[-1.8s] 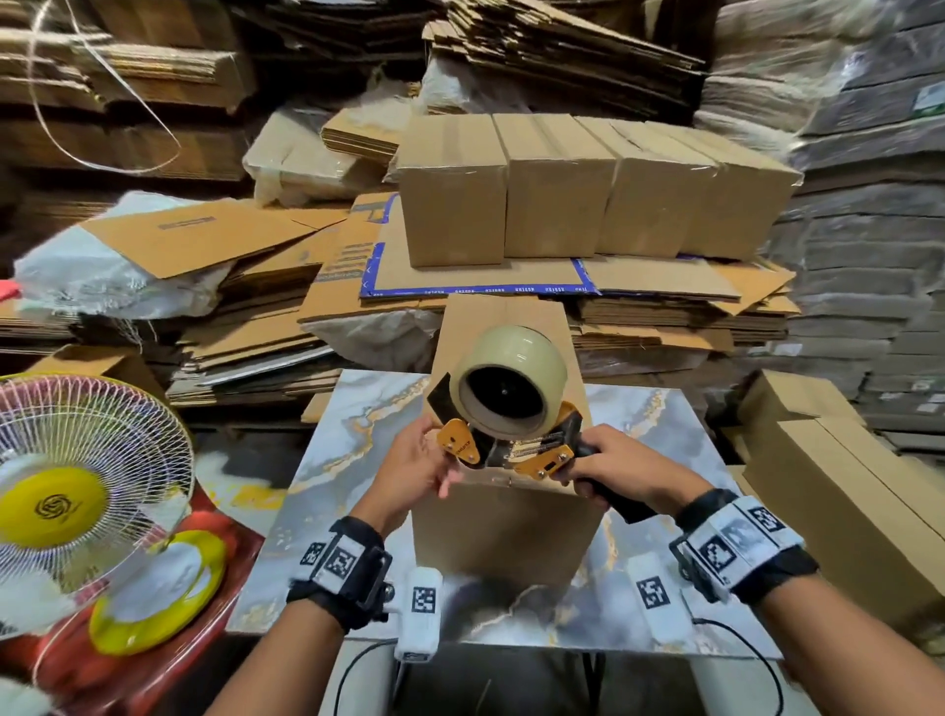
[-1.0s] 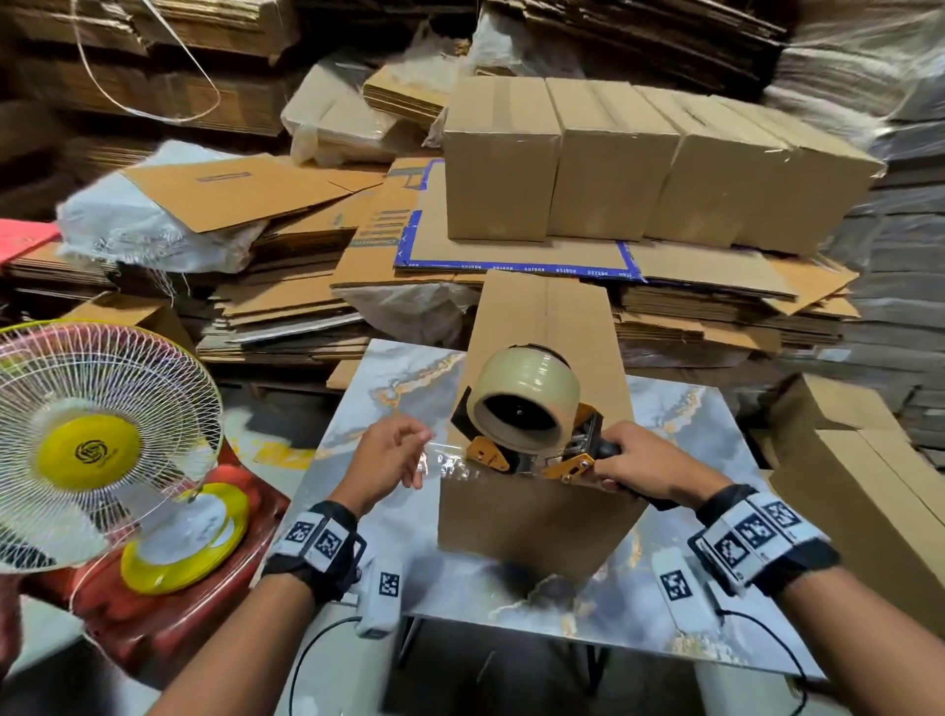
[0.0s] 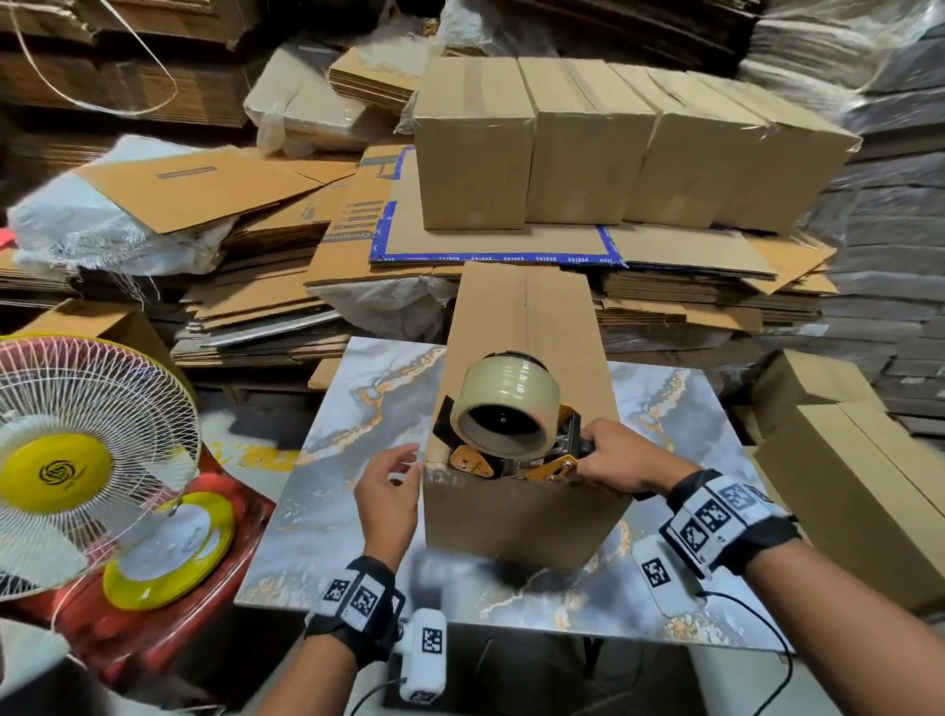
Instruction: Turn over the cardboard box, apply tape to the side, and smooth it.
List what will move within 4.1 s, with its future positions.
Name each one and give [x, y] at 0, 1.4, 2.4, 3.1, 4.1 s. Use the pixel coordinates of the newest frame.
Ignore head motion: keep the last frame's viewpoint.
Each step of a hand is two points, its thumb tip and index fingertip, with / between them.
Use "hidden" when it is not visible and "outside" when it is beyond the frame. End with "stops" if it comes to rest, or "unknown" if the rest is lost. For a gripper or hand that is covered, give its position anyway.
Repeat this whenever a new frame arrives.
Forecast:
orange tape dispenser with clear tape roll: [511, 427] [561, 434] [668, 453] [708, 473] [675, 477]
long brown cardboard box: [524, 404] [593, 406] [619, 407] [652, 397] [664, 411]
left hand: [414, 462]/[418, 445] [441, 433]/[444, 458] [508, 516]/[508, 460] [598, 502]/[595, 427] [595, 511]/[587, 434]
right hand: [575, 475]/[587, 473] [623, 472]/[650, 471] [734, 496]/[762, 494] [766, 523]/[806, 523] [737, 527]/[757, 526]

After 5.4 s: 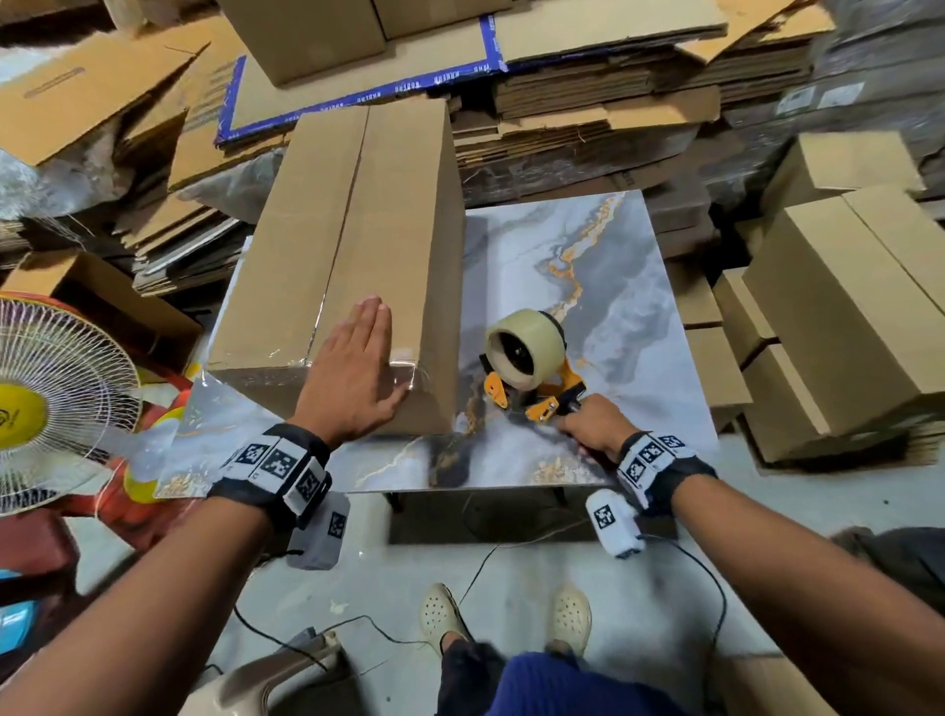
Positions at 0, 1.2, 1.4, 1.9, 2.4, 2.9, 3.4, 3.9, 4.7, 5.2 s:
orange tape dispenser with clear tape roll: [532, 372] [537, 353] stops
long brown cardboard box: [351, 263] [337, 249] [335, 248] [333, 253] [330, 262] [323, 268] [323, 271] [314, 271] [315, 275] [307, 277]
left hand: [411, 380]/[380, 307] [373, 310]/[369, 271] [376, 313]/[375, 273] [379, 316]/[378, 273] [347, 285]/[351, 253] [332, 302]/[325, 267] [329, 302]/[326, 272] [323, 299]/[318, 265] [282, 313]/[299, 276] [203, 310]/[237, 298]
right hand: [554, 431]/[568, 437] [431, 266]/[435, 258] [426, 265]/[438, 258] [438, 276]/[448, 265] [420, 287]/[465, 271] [412, 339]/[431, 324] [412, 334]/[423, 334] [395, 326]/[404, 341] [347, 312]/[361, 282] [319, 320]/[361, 296]

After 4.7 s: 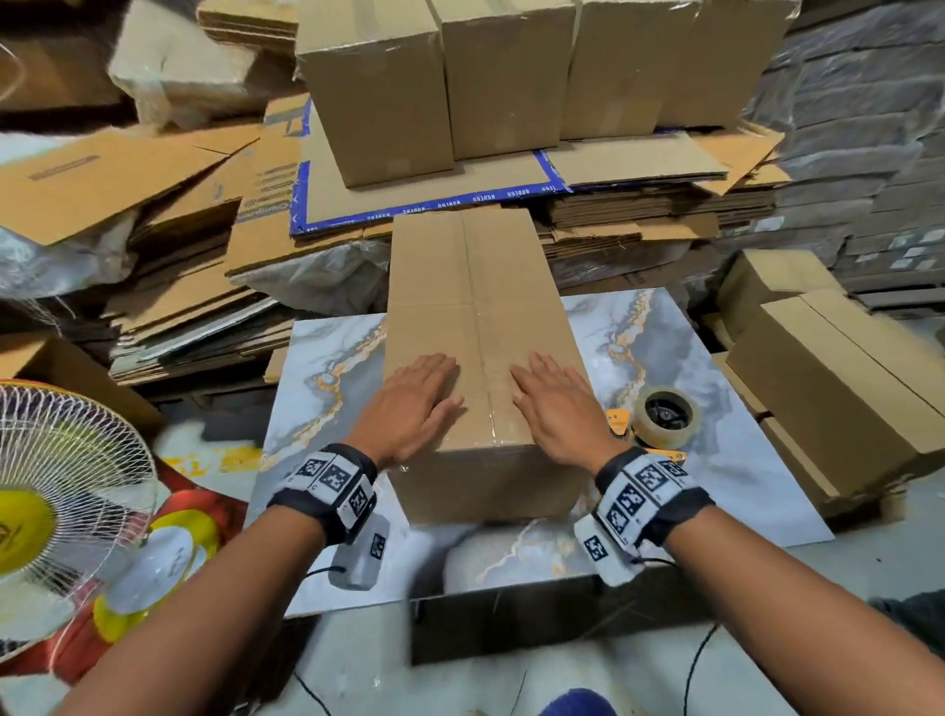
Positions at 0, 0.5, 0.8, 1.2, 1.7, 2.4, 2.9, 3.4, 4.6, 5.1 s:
left hand: [459, 394]/[449, 359] [358, 394]/[378, 381] [360, 433]/[376, 403] [391, 474]/[387, 453] [407, 460]/[389, 455] [409, 466]/[392, 455] [426, 471]/[404, 459] [413, 458]/[422, 430] [442, 441]/[437, 407] [433, 459]/[431, 407]
right hand: [517, 392]/[515, 364] [507, 399]/[513, 377] [508, 401]/[515, 374] [510, 403]/[513, 370] [503, 402]/[515, 373] [495, 418]/[495, 375] [440, 409]/[446, 388] [442, 404]/[444, 387] [449, 395]/[443, 387] [449, 440]/[435, 396]

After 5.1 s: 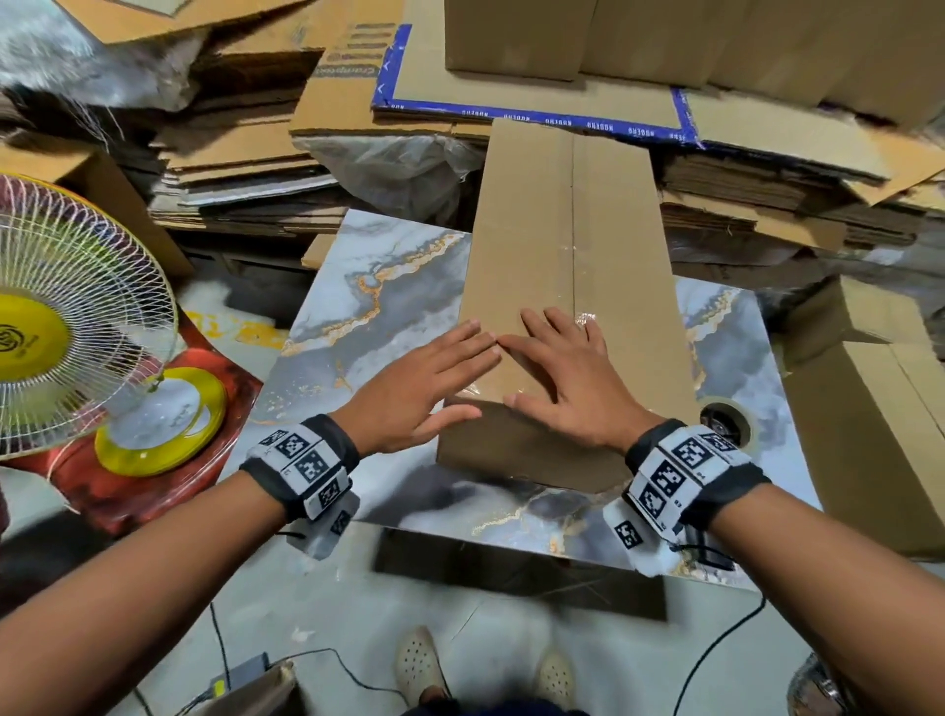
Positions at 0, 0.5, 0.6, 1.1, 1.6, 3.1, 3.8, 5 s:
long brown cardboard box: [571, 298] [568, 300] [565, 301] [550, 308] [546, 320] [584, 309] [587, 309] [592, 314]
left hand: [481, 405]/[492, 348] [474, 399]/[476, 324] [471, 402]/[473, 323] [442, 384]/[453, 330] [531, 406]/[542, 358] [601, 393]/[602, 359] stops
right hand: [508, 392]/[499, 336] [485, 399]/[511, 320] [480, 405]/[507, 321] [515, 360]/[514, 319] [665, 417]/[643, 375] [598, 440]/[628, 392] [644, 436]/[626, 391] [624, 440]/[629, 393]

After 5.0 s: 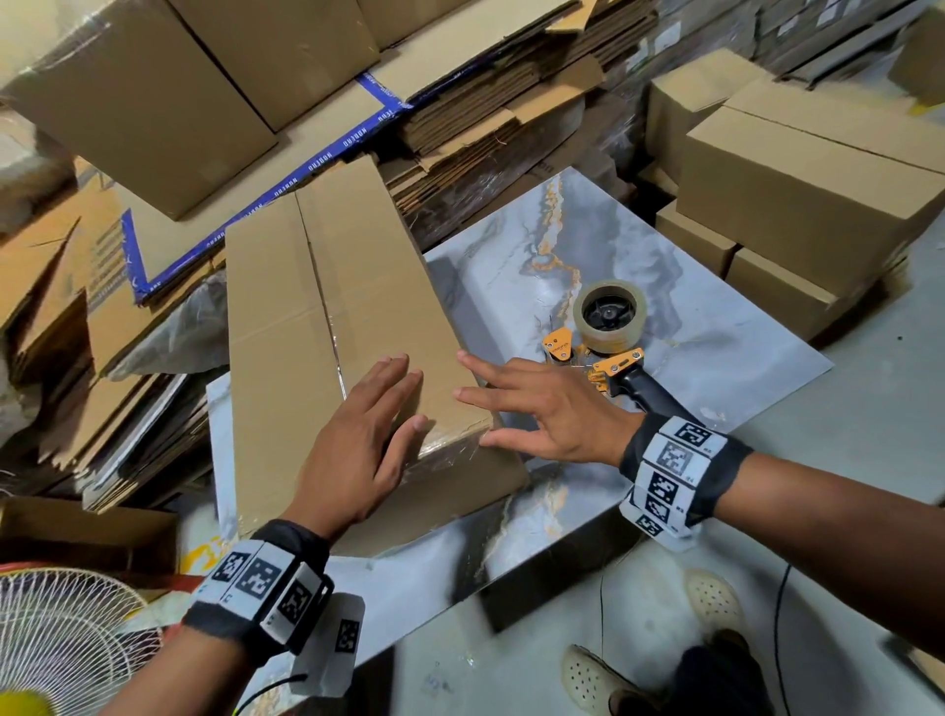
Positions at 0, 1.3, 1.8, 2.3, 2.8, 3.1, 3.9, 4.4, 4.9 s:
long brown cardboard box: [359, 354] [343, 363] [339, 366] [336, 371] [338, 375] [337, 376] [329, 382] [333, 386] [340, 380]
left hand: [420, 414]/[418, 372] [413, 412]/[417, 375] [405, 407]/[413, 380] [395, 407]/[403, 385] [352, 399]/[366, 391] [388, 465]/[368, 404] [399, 480]/[370, 404] [401, 472]/[367, 399] [407, 472]/[352, 396]
right hand: [478, 430]/[455, 385] [475, 442]/[458, 396] [467, 436]/[455, 393] [443, 441]/[455, 389] [442, 453]/[437, 387] [393, 455]/[407, 399] [412, 469]/[387, 397] [419, 463]/[392, 398] [458, 456]/[404, 401]

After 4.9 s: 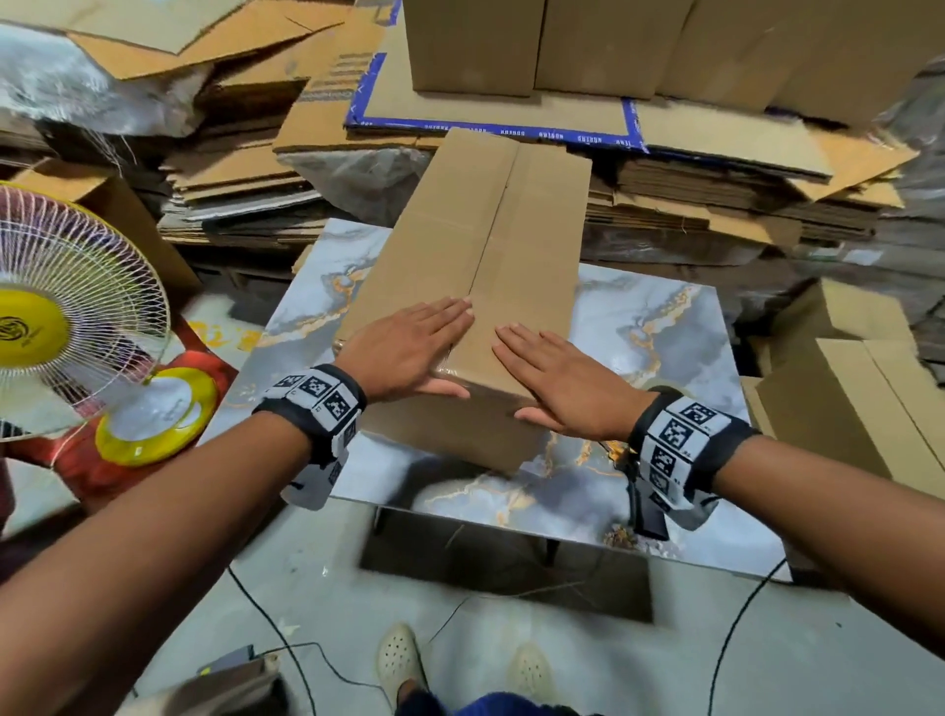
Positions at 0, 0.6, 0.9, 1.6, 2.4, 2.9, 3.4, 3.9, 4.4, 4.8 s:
long brown cardboard box: [475, 295] [478, 306] [479, 305] [479, 293] [469, 283] [467, 279] [469, 282] [482, 297] [494, 272] [503, 271]
left hand: [470, 390]/[466, 312] [473, 389]/[451, 310] [464, 410]/[450, 311] [453, 415]/[449, 318] [418, 371]/[428, 306] [341, 320]/[333, 310] [381, 333]/[332, 326] [368, 332]/[349, 339] [356, 309]/[377, 307] [394, 318]/[400, 309]
right hand: [510, 408]/[499, 345] [519, 405]/[496, 345] [510, 418]/[494, 346] [474, 395]/[487, 354] [508, 395]/[504, 345] [487, 342]/[497, 324] [430, 378]/[433, 316] [513, 384]/[509, 346] [605, 344]/[593, 329] [616, 365]/[611, 348]

